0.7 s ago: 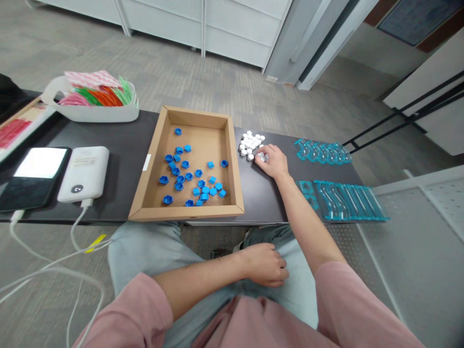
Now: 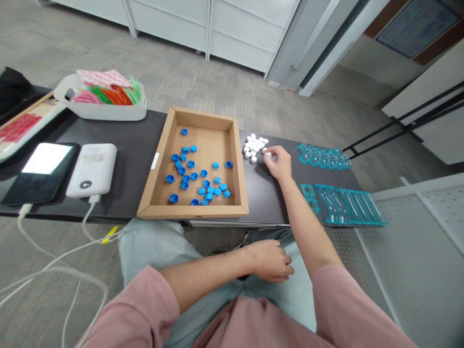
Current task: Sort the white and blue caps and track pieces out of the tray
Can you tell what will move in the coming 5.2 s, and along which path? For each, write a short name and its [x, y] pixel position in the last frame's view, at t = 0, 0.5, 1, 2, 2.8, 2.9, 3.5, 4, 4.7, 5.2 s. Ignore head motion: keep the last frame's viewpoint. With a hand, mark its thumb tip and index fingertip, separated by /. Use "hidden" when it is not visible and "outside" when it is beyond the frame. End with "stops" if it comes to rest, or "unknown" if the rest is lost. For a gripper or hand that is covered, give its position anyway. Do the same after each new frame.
handful of white caps: [271, 156] [281, 153] [195, 165] hidden hidden hidden hidden hidden hidden hidden
handful of white caps: hidden hidden hidden hidden [256, 147] [256, 147] [251, 154] [256, 167] [261, 168] [263, 167]
left hand: [286, 278]/[279, 272] [285, 274]/[279, 270] [282, 269]/[276, 268] stops
right hand: [265, 156]/[264, 155] [277, 146]/[276, 147] [186, 165]/[184, 162] [199, 155]/[195, 149] [251, 170]/[270, 146] [246, 165]/[265, 140] [243, 160]/[244, 146] [246, 172]/[246, 163] [252, 168]/[251, 166] [255, 166]/[257, 168]

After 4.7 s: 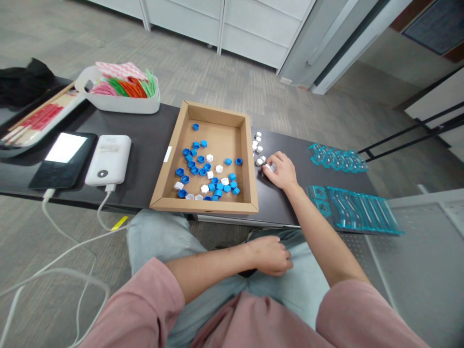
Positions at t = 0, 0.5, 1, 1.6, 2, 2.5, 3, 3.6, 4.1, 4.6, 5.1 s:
handful of white caps: [270, 167] [273, 166] [278, 162] [219, 143] [218, 158] [217, 173] [217, 173] hidden hidden hidden hidden
handful of white caps: [257, 144] [257, 144] [257, 144] [257, 144] [257, 144] [257, 144] [257, 144] [255, 151] [263, 156] [264, 154] [267, 136]
right hand: [261, 167]/[260, 164] [265, 164]/[267, 166] [268, 160]/[277, 163] [199, 147]/[211, 147] [199, 177]/[190, 159] [219, 171]/[209, 163] [251, 166]/[255, 142] [247, 156]/[245, 149] [258, 156]/[258, 156] [258, 155]/[263, 162] [260, 136]/[262, 147]

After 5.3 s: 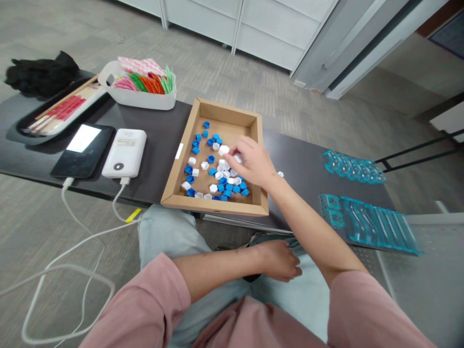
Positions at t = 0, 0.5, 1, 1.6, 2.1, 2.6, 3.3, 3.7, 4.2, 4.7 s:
few white caps: [272, 170] [272, 170] [273, 170] [277, 158] [215, 149] hidden hidden hidden hidden hidden
left hand: [288, 279]/[285, 274] [291, 276]/[286, 274] [291, 275]/[284, 274] [291, 275]/[284, 274] [291, 275]/[286, 272] [292, 276]/[286, 274] [292, 274]/[287, 273] [289, 276]/[283, 276] [304, 262]/[303, 263] [248, 194]/[237, 206]
right hand: [223, 155]/[230, 159] [227, 161]/[219, 160] [270, 176]/[269, 163] [272, 157]/[274, 156] [216, 145]/[213, 135] [236, 169]/[231, 167] [252, 155]/[248, 153] [273, 210]/[270, 205] [264, 205]/[258, 201] [264, 208]/[258, 202]

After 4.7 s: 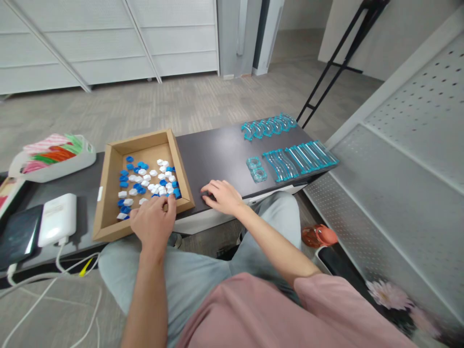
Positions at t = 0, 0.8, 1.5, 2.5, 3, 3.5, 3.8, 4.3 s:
square teal track piece: [254, 163] [245, 168] [234, 157] [186, 147] stops
square teal track piece: [259, 174] [259, 174] [259, 174] [259, 174] [249, 169] [221, 171] [189, 192] [189, 194]
left hand: [170, 195]/[172, 208] [114, 169]/[119, 172] [129, 182]/[134, 177] [132, 180]/[129, 176] [133, 181]/[129, 176] [133, 181]/[127, 178] [131, 181]/[124, 179] [127, 179]/[123, 179]
right hand: [203, 197]/[199, 195] [242, 177]/[240, 162] [232, 158]/[228, 155] [208, 154]/[204, 145] [243, 172]/[238, 166] [210, 178]/[206, 173] [187, 195]/[182, 189] [269, 172]/[269, 159]

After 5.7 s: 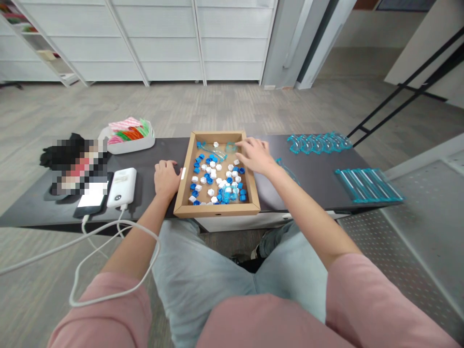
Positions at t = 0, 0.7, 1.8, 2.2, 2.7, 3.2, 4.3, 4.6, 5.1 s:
wavy teal track piece: [286, 169] [233, 155] hidden hidden hidden hidden hidden hidden hidden
curved teal track piece: [294, 144] [294, 144] [286, 154] [270, 163] [278, 159] [234, 165] [226, 176] hidden hidden
curved teal track piece: [304, 144] [304, 144] [291, 144] [281, 156] [281, 157] [281, 157] [227, 142] [226, 149] hidden
right hand: [237, 155]/[236, 146] [238, 169]/[230, 160] [282, 161]/[285, 156] [277, 172]/[276, 171] [286, 165]/[286, 166] [236, 165]/[235, 166] [226, 147]/[225, 139] [256, 151]/[256, 143] [303, 152]/[310, 147]

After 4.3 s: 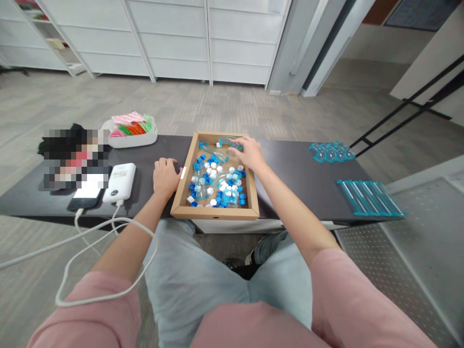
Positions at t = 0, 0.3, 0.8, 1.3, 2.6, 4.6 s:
curved teal track piece: [317, 152] [317, 152] [316, 153] [277, 159] hidden hidden
curved teal track piece: [327, 152] [327, 152] [328, 149] [295, 152] [290, 152] hidden
curved teal track pieces: [343, 152] [343, 152] [343, 152] [343, 152] [343, 152] [285, 160]
right hand: [229, 148]/[229, 141] [259, 155]/[260, 147] [306, 159]/[313, 154] [281, 166]/[279, 166] [289, 159]/[289, 155] [285, 169]/[282, 170]

